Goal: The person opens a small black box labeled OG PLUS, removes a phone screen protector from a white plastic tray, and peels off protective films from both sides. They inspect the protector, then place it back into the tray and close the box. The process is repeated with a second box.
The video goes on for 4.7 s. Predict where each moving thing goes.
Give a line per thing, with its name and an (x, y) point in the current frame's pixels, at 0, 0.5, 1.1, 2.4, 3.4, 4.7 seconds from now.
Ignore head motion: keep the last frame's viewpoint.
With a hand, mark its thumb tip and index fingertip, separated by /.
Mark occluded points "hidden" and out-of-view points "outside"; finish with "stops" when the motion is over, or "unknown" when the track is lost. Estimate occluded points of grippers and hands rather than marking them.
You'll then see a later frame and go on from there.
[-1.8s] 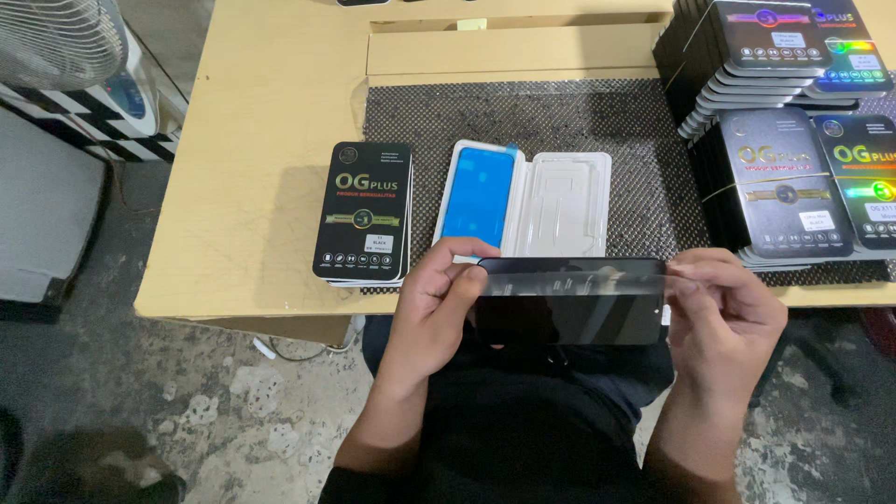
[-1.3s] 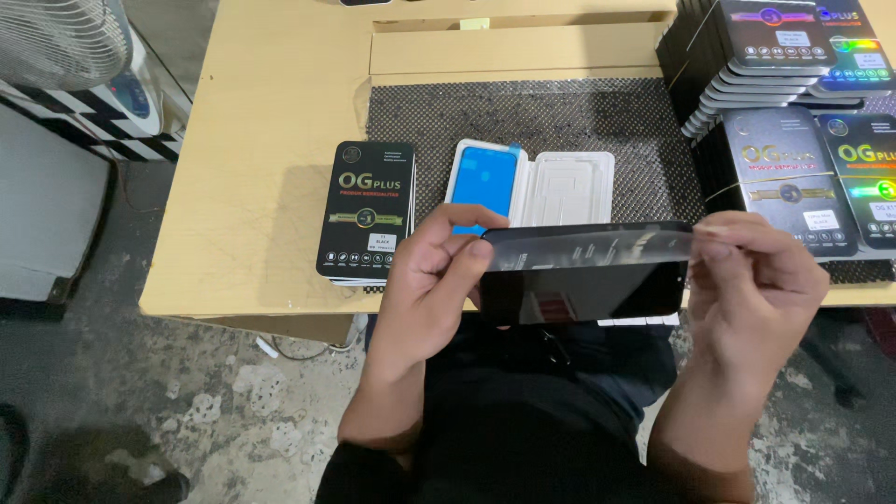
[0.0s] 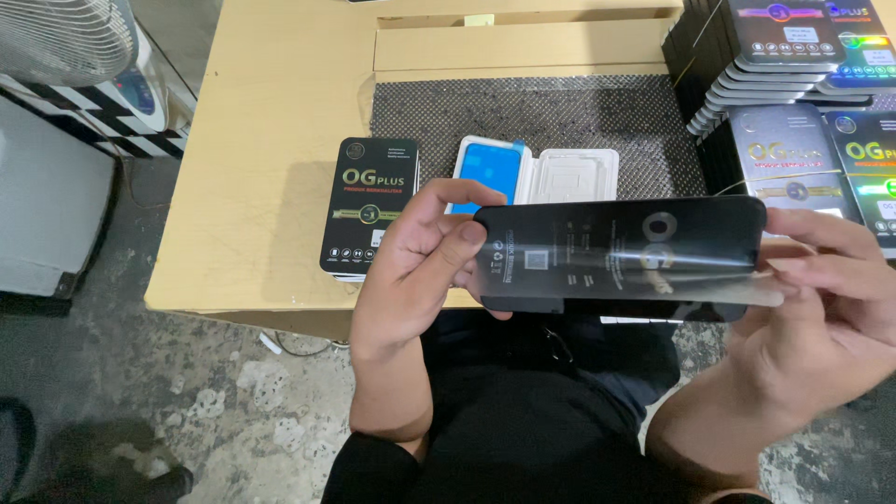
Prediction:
black phone screen with protective films: (619, 258) (592, 257) (587, 252) (577, 217) (618, 228) (601, 240)
left hand: (479, 228)/(498, 203) (460, 236)/(478, 209) (472, 234)/(486, 213) (480, 224)/(489, 198) (543, 277)/(547, 215) (575, 305)/(562, 252)
right hand: (777, 262)/(794, 272) (746, 273)/(752, 271) (727, 271)/(724, 283) (620, 305)/(645, 212) (724, 227)/(706, 179) (633, 248)/(605, 242)

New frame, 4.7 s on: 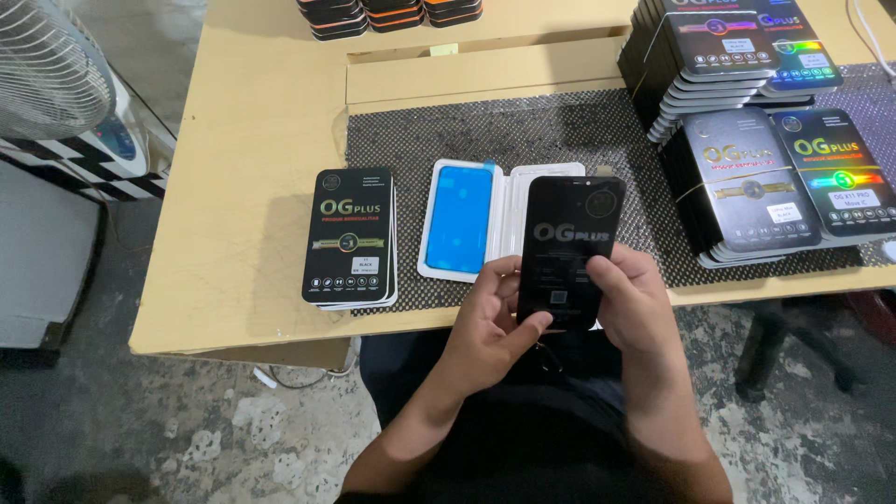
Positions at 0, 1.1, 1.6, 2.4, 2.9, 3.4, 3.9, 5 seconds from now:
black phone screen with protective films: (570, 252) (537, 233) (541, 236) (526, 229) (527, 230) (525, 231) (494, 256) (555, 297)
left hand: (549, 317)/(533, 267) (536, 302)/(507, 250) (538, 307)/(510, 254) (523, 298)/(493, 240) (517, 298)/(487, 229) (514, 286)/(486, 223) (483, 286)/(503, 258) (525, 342)/(539, 279)
right hand: (601, 257)/(575, 253) (541, 285)/(546, 269) (576, 271)/(555, 271) (585, 271)/(561, 220) (545, 318)/(568, 241) (549, 304)/(557, 264) (546, 319)/(547, 288) (567, 318)/(563, 273)

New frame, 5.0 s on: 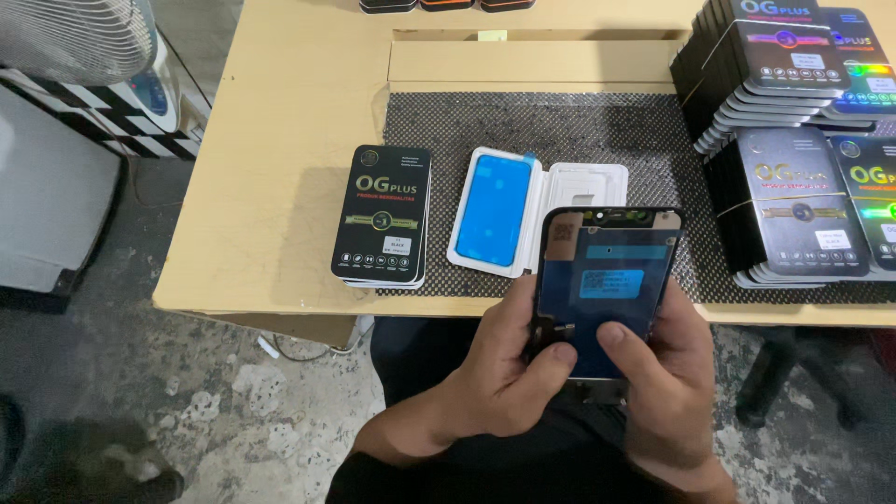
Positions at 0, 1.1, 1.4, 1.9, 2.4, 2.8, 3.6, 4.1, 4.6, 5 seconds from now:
black phone screen with protective films: (602, 301) (636, 283) (642, 285) (634, 276) (631, 267) (619, 248) (626, 248) (627, 255) (624, 257) (627, 265)
left hand: (573, 343)/(590, 280) (587, 372)/(591, 253) (583, 339)/(595, 260) (598, 327)/(553, 227) (554, 304)/(526, 220) (554, 286)/(528, 209) (547, 282)/(534, 207) (564, 297)/(551, 219) (568, 312)/(554, 231) (560, 312)/(549, 233)
right hand: (609, 323)/(607, 277) (652, 307)/(643, 249) (660, 305)/(645, 250) (643, 298)/(645, 244) (641, 279)/(640, 232) (577, 294)/(673, 183) (598, 282)/(682, 183) (599, 303)/(671, 183) (581, 320)/(665, 186) (594, 315)/(673, 188)

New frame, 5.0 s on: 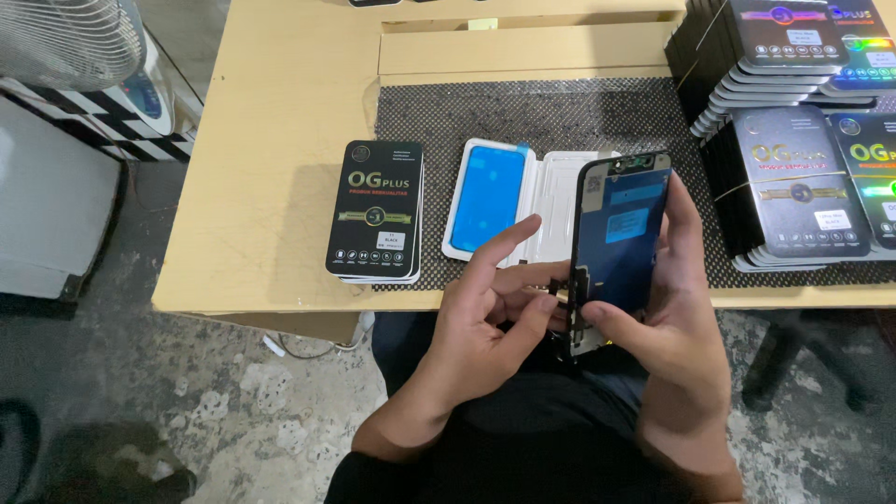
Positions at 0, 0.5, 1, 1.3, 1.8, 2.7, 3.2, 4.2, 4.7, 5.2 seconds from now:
black phone screen with protective films: (619, 252) (617, 254) (613, 263) (611, 264) (608, 263) (597, 249) (580, 259) (586, 257) (572, 255) (572, 259)
left hand: (551, 301)/(539, 222) (549, 310)/(534, 226) (572, 327)/(532, 221) (572, 324)/(531, 220) (570, 317)/(534, 222) (572, 312)/(562, 227) (569, 309)/(566, 238) (580, 313)/(561, 229) (562, 319)/(550, 224) (568, 317)/(581, 276)
right hand: (586, 303)/(663, 172) (591, 305)/(664, 177) (604, 300)/(666, 183) (593, 303)/(667, 186) (577, 292)/(663, 186) (569, 277)/(648, 185) (633, 242)/(655, 184) (628, 254)/(633, 252) (611, 344)/(615, 338) (612, 363)/(617, 345)

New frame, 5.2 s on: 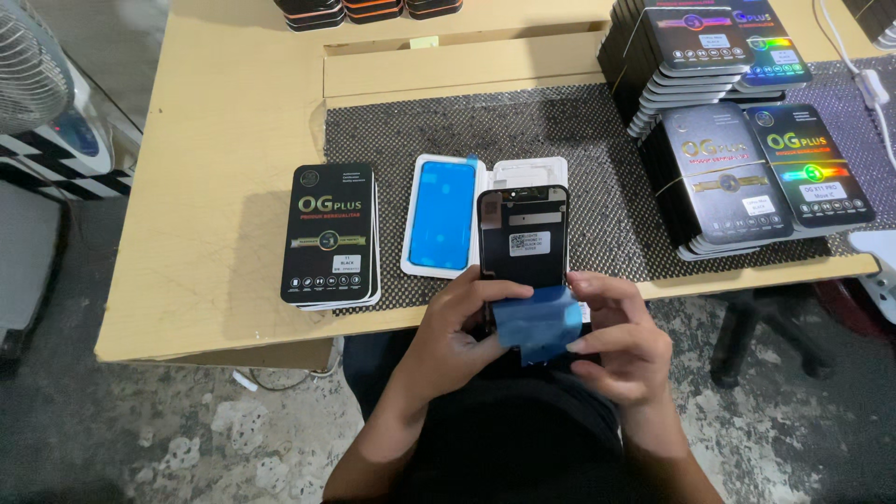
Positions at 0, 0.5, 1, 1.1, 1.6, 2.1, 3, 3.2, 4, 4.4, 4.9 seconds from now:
black phone screen with protective films: (525, 269) (544, 283) (557, 293) (556, 293) (553, 294) (557, 292) (549, 290) (549, 290) (548, 289) (546, 289) (535, 281)
small white barcode sticker: hidden (630, 301) (634, 300) (634, 298) (637, 298) (673, 309) (541, 306) (540, 302) (543, 299) (544, 296) (537, 288)
left hand: (525, 326)/(533, 286) (535, 343)/(549, 312) (540, 347)/(557, 321) (539, 347)/(556, 321) (539, 352)/(554, 324) (543, 352)/(557, 322) (530, 353)/(552, 336) (531, 352)/(551, 334) (530, 351)/(550, 333) (530, 350)/(549, 333) (522, 341)/(541, 322)
right hand: (573, 366)/(576, 348) (690, 309)/(677, 333) (638, 310)/(628, 316) (639, 308)/(631, 314) (647, 300)/(638, 308) (672, 316)/(670, 329) (554, 313)/(569, 306) (550, 309)/(565, 300) (542, 303)/(566, 300) (539, 298)/(568, 299) (531, 289)/(569, 287)

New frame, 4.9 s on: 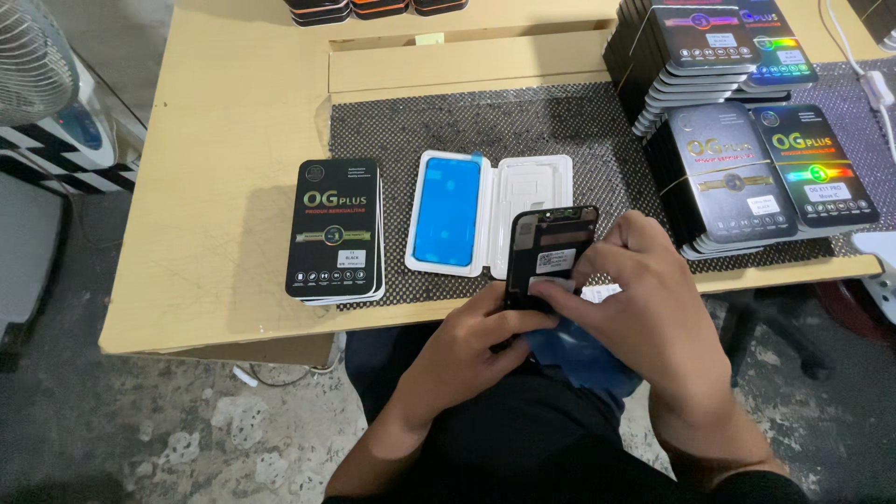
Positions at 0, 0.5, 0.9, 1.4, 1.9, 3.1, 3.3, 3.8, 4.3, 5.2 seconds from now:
black phone screen with protective films: (546, 277) (545, 280) (547, 282) (549, 283) (552, 283) (548, 282) (546, 283) (546, 286) (558, 293) (553, 286)
left hand: (532, 337)/(552, 319) (531, 342)/(545, 326) (533, 345)/(543, 317) (534, 346)/(547, 326) (533, 345)/(550, 324) (535, 352)/(545, 322) (539, 353)/(546, 305) (541, 353)/(499, 245) (547, 358)/(547, 272) (548, 355)/(502, 237)
right hand: (542, 286)/(580, 284) (542, 287)/(569, 283) (551, 293)/(549, 275) (543, 298)/(545, 273) (543, 303)/(540, 261) (564, 298)/(567, 277) (571, 295)/(560, 277) (559, 326)/(554, 258) (574, 260)/(567, 260) (573, 283)/(562, 254)

